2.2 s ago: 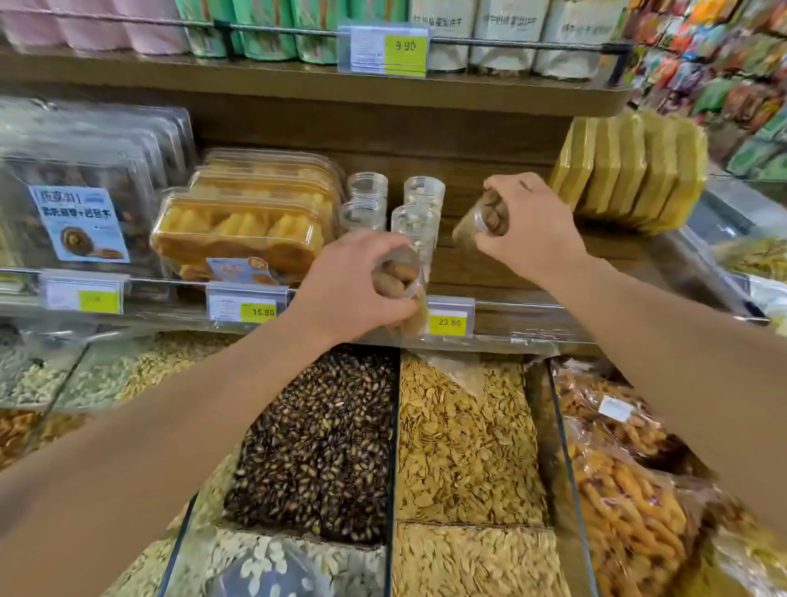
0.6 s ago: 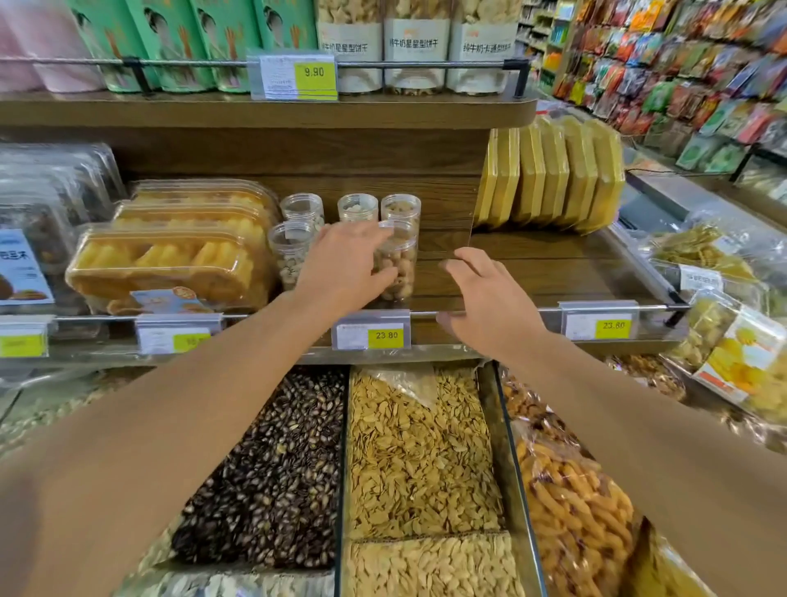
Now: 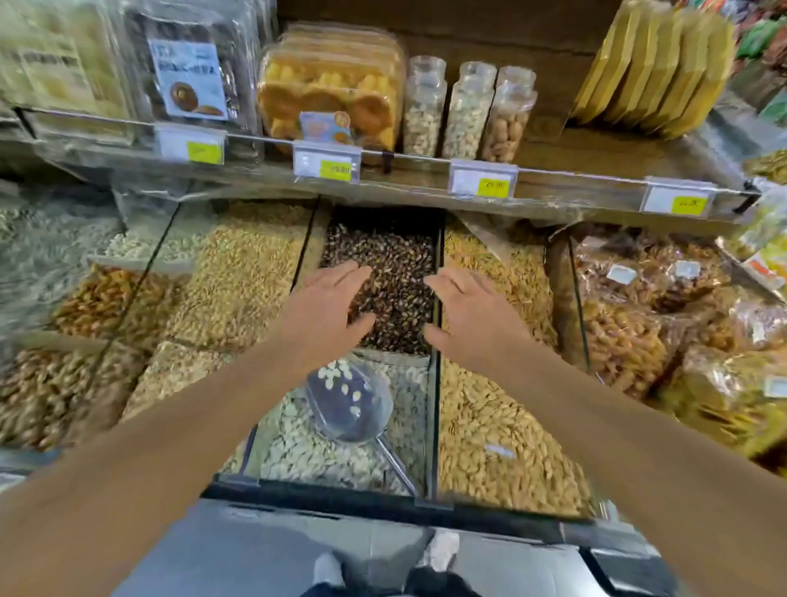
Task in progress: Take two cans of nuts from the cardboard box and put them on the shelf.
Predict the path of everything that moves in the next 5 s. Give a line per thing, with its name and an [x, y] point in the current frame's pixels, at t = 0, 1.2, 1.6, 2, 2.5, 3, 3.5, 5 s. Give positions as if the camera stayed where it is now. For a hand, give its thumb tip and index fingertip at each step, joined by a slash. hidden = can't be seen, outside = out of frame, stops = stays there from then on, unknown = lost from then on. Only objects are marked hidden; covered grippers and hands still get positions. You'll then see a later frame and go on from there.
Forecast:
left hand: [371, 313]/[366, 267] outside unknown
right hand: [424, 320]/[426, 271] outside outside unknown

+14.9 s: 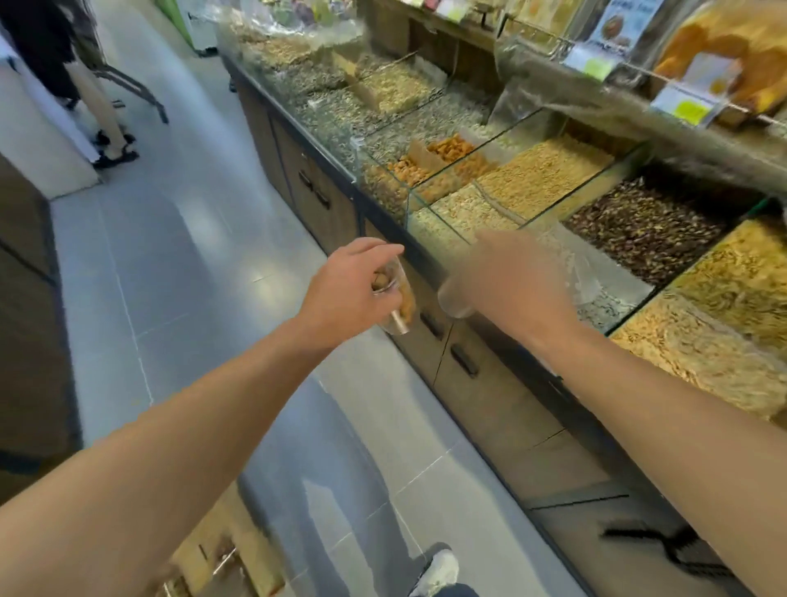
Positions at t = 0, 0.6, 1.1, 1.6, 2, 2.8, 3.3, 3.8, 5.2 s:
clear can of pecans: [461, 293] [719, 208] outside outside outside outside outside outside hidden
clear can of pecans: [392, 295] [633, 190] outside outside outside outside outside outside hidden
left hand: [405, 284]/[410, 245] [638, 180]/[655, 160] outside outside outside outside outside outside [239, 593]/[197, 562]
right hand: [483, 275]/[492, 223] [718, 203]/[746, 165] outside outside outside outside outside outside [293, 514]/[261, 468]

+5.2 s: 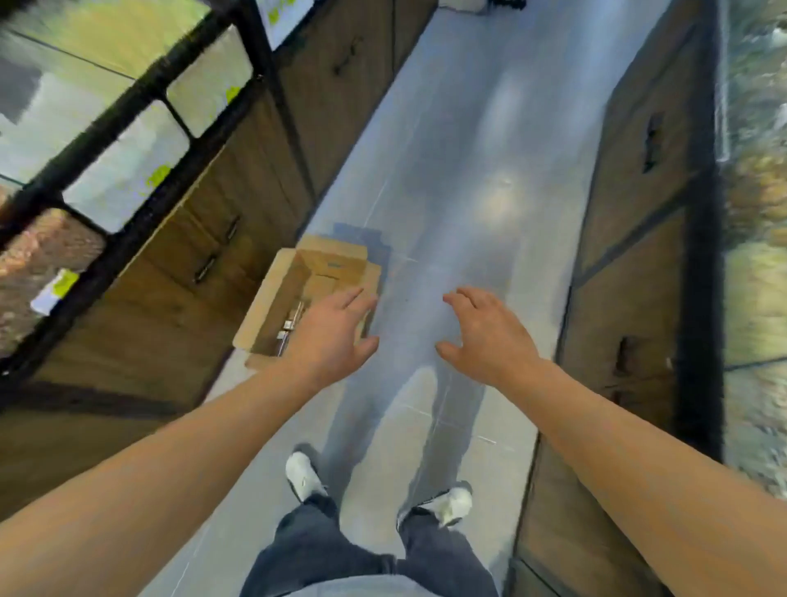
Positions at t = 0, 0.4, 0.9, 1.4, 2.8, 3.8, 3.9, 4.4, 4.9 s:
clear can of dark round nuts: hidden [336, 324] [336, 324] [336, 324] [320, 293] [413, 238] [465, 247] outside outside
clear can of almonds: hidden [293, 311] [293, 311] [293, 311] [297, 296] [369, 206] [417, 209] outside outside
left hand: [364, 341]/[359, 300] [189, 335]/[185, 309] [230, 318]/[226, 302] [286, 331]/[283, 314] [301, 301]/[297, 289] [368, 219]/[396, 193] [410, 218]/[445, 193] outside outside
right hand: [427, 341]/[435, 294] [272, 318]/[279, 284] [294, 308]/[300, 287] [315, 327]/[322, 313] [318, 298]/[335, 287] [420, 260]/[461, 233] [464, 271]/[515, 241] outside outside

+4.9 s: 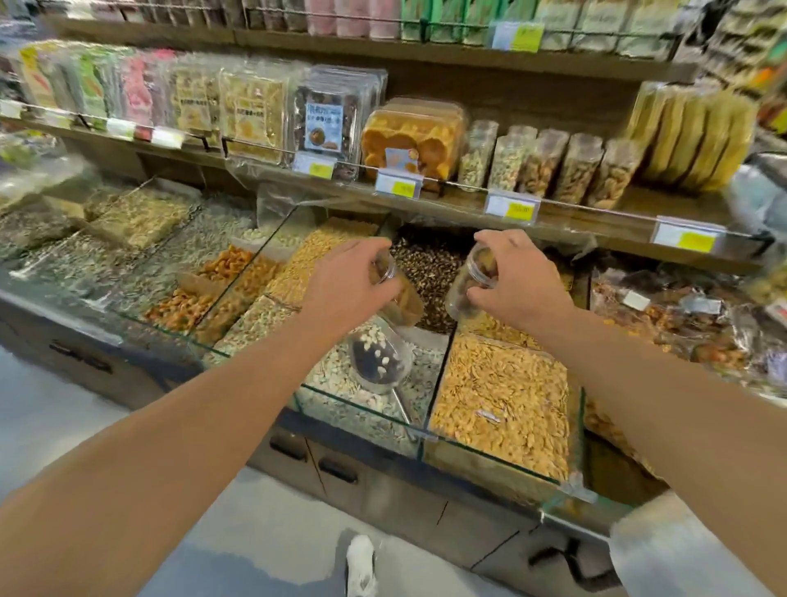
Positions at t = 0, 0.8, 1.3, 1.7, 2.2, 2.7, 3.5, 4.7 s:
clear can of dark round nuts: [471, 282] [600, 140] [672, 119] [657, 137] [656, 132] [656, 132] [656, 132] hidden
clear can of almonds: [396, 289] [532, 179] [604, 158] [615, 151] [618, 150] [664, 151] [648, 170] hidden
left hand: [400, 276]/[391, 238] [544, 173]/[546, 149] [613, 153]/[616, 133] [623, 150]/[627, 130] [626, 148]/[631, 129] [678, 152]/[688, 128] [596, 174]/[602, 151] [222, 564]/[175, 541]
right hand: [471, 287]/[476, 233] [602, 170]/[626, 131] [667, 150]/[689, 114] [650, 164]/[665, 136] [639, 169]/[658, 131] [669, 194]/[692, 159] [631, 194]/[650, 154] [261, 503]/[222, 457]

